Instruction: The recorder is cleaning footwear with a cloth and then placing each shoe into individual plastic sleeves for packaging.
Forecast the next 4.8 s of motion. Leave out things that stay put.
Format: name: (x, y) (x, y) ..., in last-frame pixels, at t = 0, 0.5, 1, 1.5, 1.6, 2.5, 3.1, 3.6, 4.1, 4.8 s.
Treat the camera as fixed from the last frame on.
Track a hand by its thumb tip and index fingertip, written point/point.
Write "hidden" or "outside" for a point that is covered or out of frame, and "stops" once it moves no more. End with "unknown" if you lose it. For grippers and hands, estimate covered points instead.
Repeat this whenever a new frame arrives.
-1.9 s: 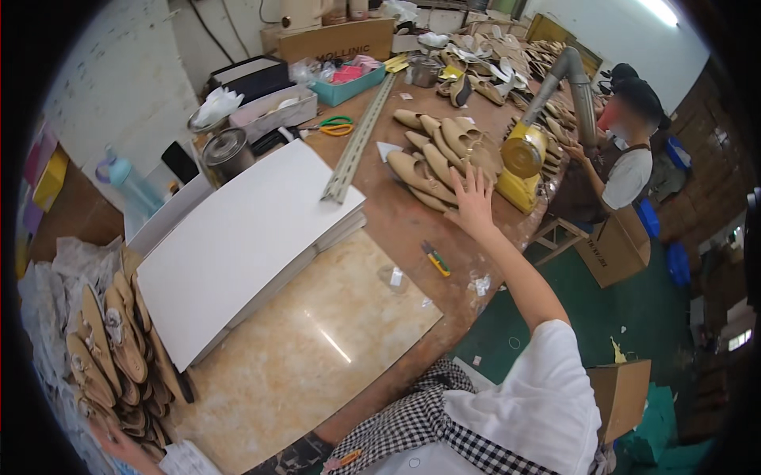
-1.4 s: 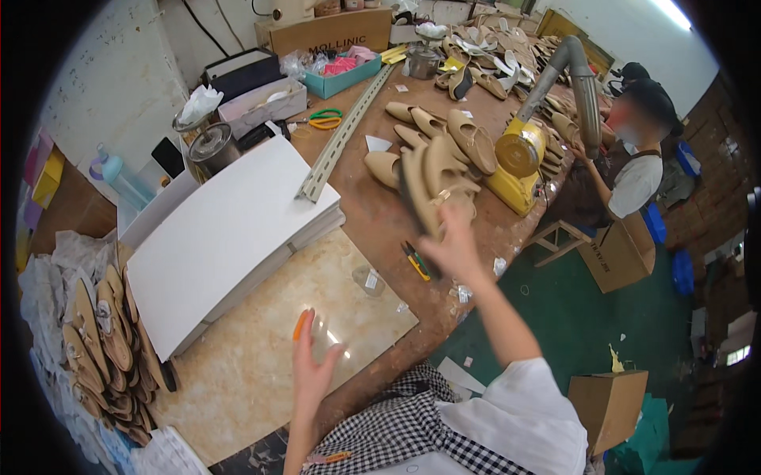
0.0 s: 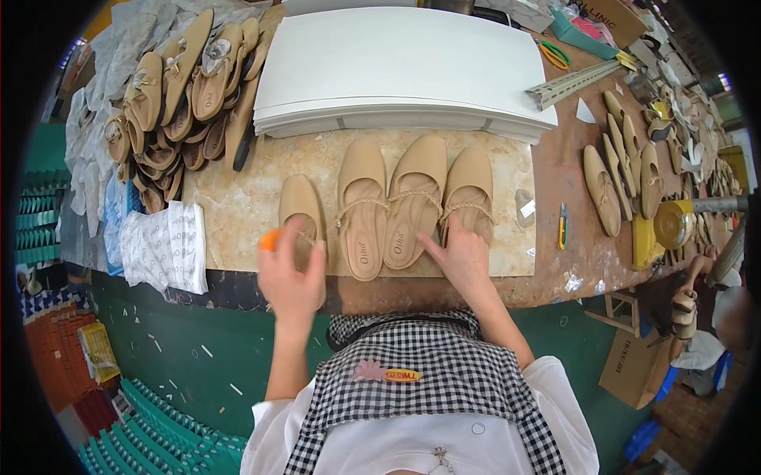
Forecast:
beige mule shoe: (302, 220) (365, 214) stops
beige mule shoe: (414, 199) (455, 192) stops
beige mule shoe: (468, 198) (504, 211) (502, 218) (502, 218) (502, 218) (502, 218) (502, 218) (502, 218) (502, 218) (491, 186)
white tissue paper sheet: (398, 62) (398, 62) (412, 67) (486, 227) (454, 254) (555, 238) (565, 237) (600, 125) (567, 75) (507, 212)
white tissue paper sheet: hidden hidden hidden (366, 182) (413, 165) (420, 177) (426, 163) (415, 77) stops
left hand: (325, 246)/(311, 217) (334, 177)/(317, 156) (421, 59)/(419, 39) (507, 311)/(499, 302) (491, 284)/(487, 270) (378, 119)/(364, 98) (396, 103)/(378, 86) (419, 11)/outside unknown
right hand: (423, 236)/(451, 224) (483, 238)/(493, 236) (518, 247)/(527, 219) (545, 243)/(530, 220) (519, 251)/(497, 233) (551, 248)/(568, 226) (563, 246)/(576, 228) (608, 136)/(601, 123) (578, 74)/(570, 65) (522, 218)/(519, 202)

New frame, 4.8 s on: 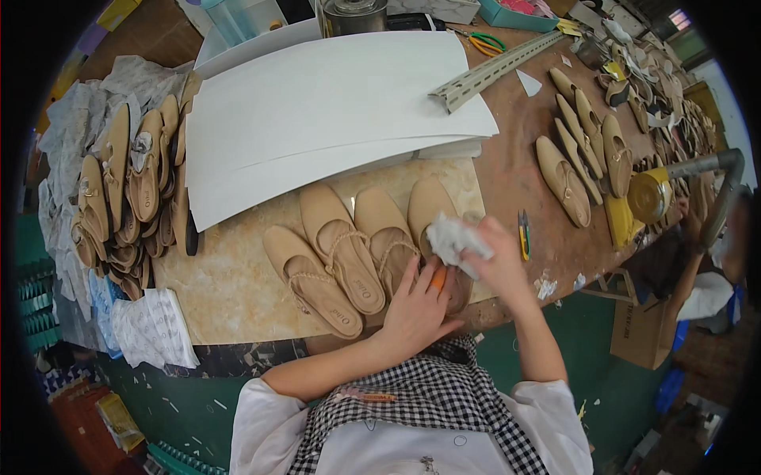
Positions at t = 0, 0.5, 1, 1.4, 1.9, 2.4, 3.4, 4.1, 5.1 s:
beige mule shoe: (386, 237) (386, 237) (386, 237) (386, 237) (386, 237) (389, 234) (355, 287) stops
white tissue paper sheet: (455, 241) (439, 241) (434, 223) (418, 221) stops
white tissue paper sheet: (339, 119) (339, 119) (339, 119) (320, 112) (393, 284) (404, 266) (378, 233) stops
white tissue paper sheet: hidden hidden hidden hidden (312, 134) (312, 134) (314, 109) (326, 280) (347, 268)
left hand: (460, 321)/(450, 271) (457, 320)/(451, 278) (447, 305)/(445, 269) (292, 106)/(284, 93) (377, 284)/(376, 271) (432, 328)/(417, 290) (288, 110)/(279, 88) (351, 284)/(346, 277) (400, 319)/(374, 283)
right hand: (473, 243)/(469, 225) (445, 248)/(447, 223) (439, 217)/(449, 183) (475, 257)/(480, 227) (412, 296)/(408, 241) (410, 254)/(399, 238) (423, 238)/(417, 222) (369, 298)/(352, 271) (360, 263)/(347, 242)

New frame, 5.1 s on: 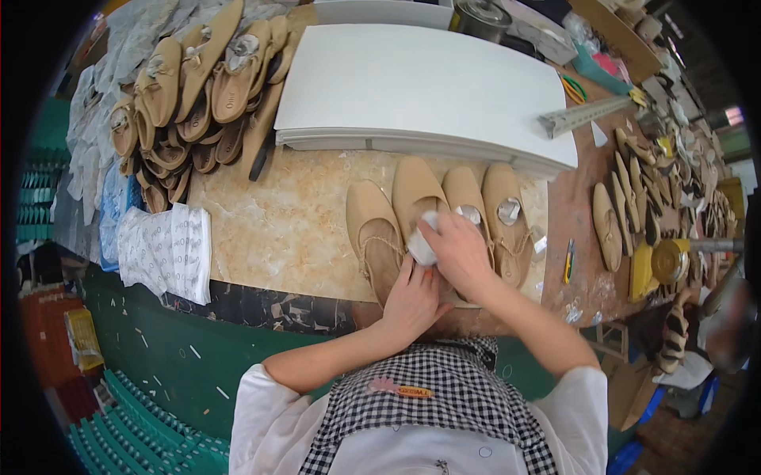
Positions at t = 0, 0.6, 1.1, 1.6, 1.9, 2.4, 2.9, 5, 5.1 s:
beige mule shoe: (375, 237) (375, 237) (375, 237) (375, 237) (375, 237) (375, 237) (375, 237) (363, 226) (358, 232)
beige mule shoe: (419, 211) (430, 236) (430, 236) (430, 236) (430, 236) (430, 236) (430, 236) (409, 207) (405, 211)
beige mule shoe: (465, 202) (465, 202) (465, 202) (465, 202) (465, 202) (465, 202) (465, 202) (450, 204) (446, 204)
beige mule shoe: (508, 223) (508, 223) (508, 223) (508, 223) (508, 223) (508, 223) (508, 223) (495, 210) (488, 210)
white tissue paper sheet: (509, 211) (509, 211) (509, 211) (509, 211) (509, 211) (509, 211) (509, 211) (497, 207) (491, 208)
white tissue paper sheet: (468, 215) (468, 215) (468, 215) (468, 215) (468, 215) (468, 215) hidden (453, 211) (448, 214)
white tissue paper sheet: (424, 240) (417, 194) (417, 194) (417, 194) (417, 194) (417, 194) (417, 194) (410, 196) (403, 202)
white tissue paper sheet: (422, 85) (422, 85) (515, 233) (525, 171) (511, 260) (414, 284) (451, 259) (372, 236) (369, 240)
white tissue paper sheet: hidden hidden (362, 230) (417, 92) (421, 179) (331, 168) (340, 261) (327, 281) (320, 286)
left hand: (449, 305)/(436, 263) (459, 147)/(441, 104) (508, 316)/(507, 309) (430, 173)/(440, 159) (477, 343)/(484, 336) (409, 268)/(405, 242) (320, 293)/(309, 261) (418, 294)/(412, 245) (414, 296)/(407, 248)
right hand: (430, 240)/(425, 217) (448, 208)/(451, 177) (541, 233)/(534, 213) (520, 214)/(526, 190) (505, 250)/(488, 221) (403, 311)/(414, 242) (461, 257)/(463, 214) (444, 242)/(458, 221) (442, 247)/(455, 227)

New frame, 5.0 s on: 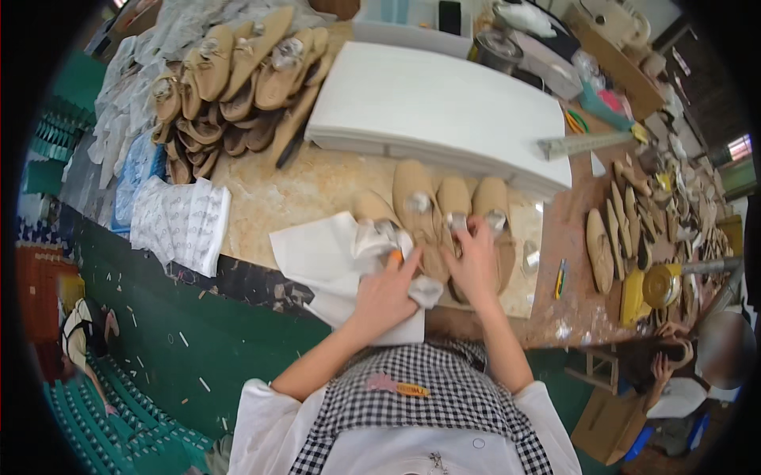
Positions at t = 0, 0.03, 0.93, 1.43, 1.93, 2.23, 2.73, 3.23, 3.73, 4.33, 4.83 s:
white tissue paper sheet: (333, 271) (327, 274) (260, 99) (453, 160) (431, 110) (439, 106) (442, 113) (444, 120) stops
slotted metal angle bar: (586, 144) (586, 144) (586, 144) (586, 144) (586, 144) (611, 140) (605, 139) (599, 130) (588, 142) stops
left hand: (416, 294)/(417, 248) (413, 295)/(412, 249) (237, 82)/(188, 48) (411, 117)/(409, 100) (489, 162)/(505, 128) (485, 154)/(498, 113) unknown
right hand: (445, 251)/(460, 232) (443, 255)/(456, 237) (246, 132)/(254, 91) (558, 129)/(558, 115) (553, 149)/(565, 127) (539, 172)/(549, 147) (541, 171)/(549, 150) (562, 148)/(567, 129) (590, 217)/(603, 198) (614, 252)/(617, 251) (601, 261)/(615, 257)

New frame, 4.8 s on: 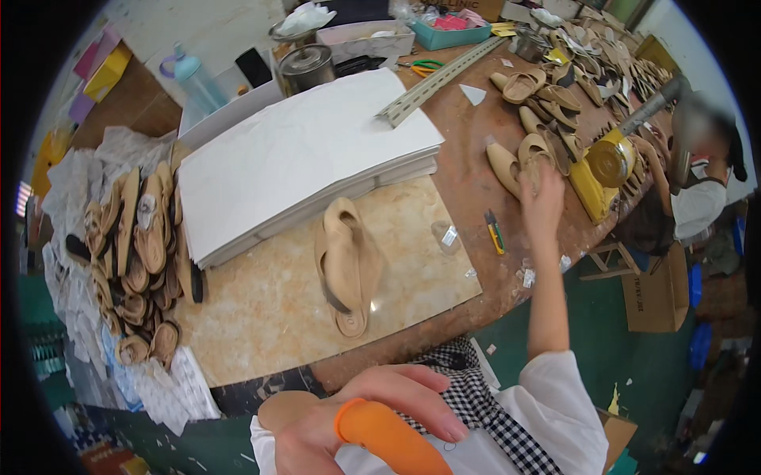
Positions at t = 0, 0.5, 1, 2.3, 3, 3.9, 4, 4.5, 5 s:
beige mule shoe: (341, 252) (307, 251) (267, 290) (268, 304) stops
beige mule shoe: (354, 291) (317, 279) stops
beige mule shoe: (536, 160) (513, 174) (521, 171) (406, 244) (406, 244) (406, 244) (396, 237) (403, 246) (358, 245)
white tissue paper sheet: (303, 160) (303, 160) (303, 160) (288, 160) (278, 158) (432, 235) (440, 215) (395, 238) (376, 229)
left hand: outside (314, 284)/(293, 264) (294, 302)/(271, 288) (234, 161)/(230, 151) (277, 155)/(258, 145) (413, 249)/(394, 219) (444, 281)/(420, 246) (447, 311)/(430, 273) (293, 204)/(292, 191)
right hand: (522, 182)/(536, 167) (519, 205)/(529, 188) (521, 203)/(526, 187) (414, 282)/(412, 263) (421, 278)/(413, 259) (444, 253)/(446, 216) (448, 239)/(444, 214) (405, 230)/(400, 203) (438, 248)/(432, 235)

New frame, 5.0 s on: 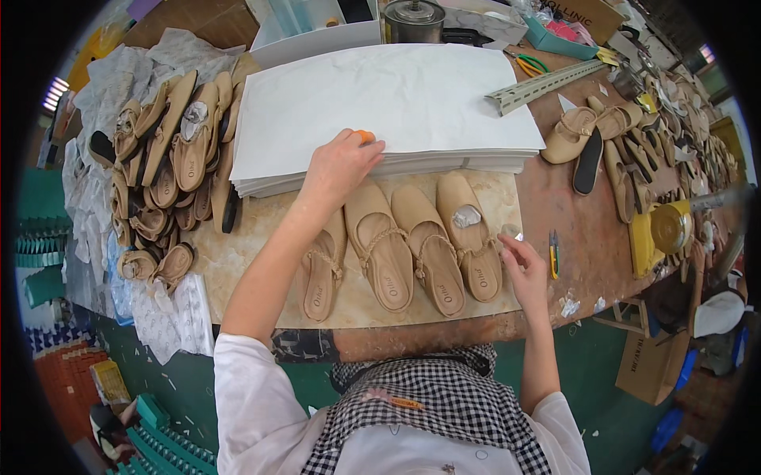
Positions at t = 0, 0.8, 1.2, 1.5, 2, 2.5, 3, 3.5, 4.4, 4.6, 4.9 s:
beige mule shoe: (379, 243) (379, 243) (379, 243) (379, 243) (379, 243) (379, 243) (379, 243) (379, 243) (372, 230) (371, 227) (369, 205)
beige mule shoe: (428, 249) (428, 249) (428, 249) (428, 249) (412, 214) (411, 233) (414, 228) (398, 240) stops
white tissue paper sheet: (383, 104) (373, 104) (461, 342) (427, 289) (413, 243) (414, 221) (410, 221) (418, 222) (418, 222) (418, 222) hidden
white tissue paper sheet: hidden hidden (381, 107) (381, 107) (381, 107) (381, 107) (381, 107) (384, 116) (381, 256) (366, 228) (374, 214)
left hand: (376, 156)/(380, 142) (371, 106)/(361, 100) (467, 331)/(473, 307) (422, 245)/(417, 210) (456, 326)/(447, 284) (446, 322)/(445, 277) (448, 321)/(443, 283) (418, 161)/(410, 150) (419, 307)/(399, 267) (418, 306)/(395, 269) (411, 239)/(393, 226)
right hand: (504, 252)/(502, 236) (476, 239)/(483, 207) (473, 289)/(459, 264) (434, 303)/(454, 238) (430, 240)/(424, 232) (421, 228)/(428, 194) (415, 219)/(432, 204) (478, 249)/(494, 213) (390, 244)/(371, 226) (371, 239)/(362, 212) (381, 214)/(378, 183)

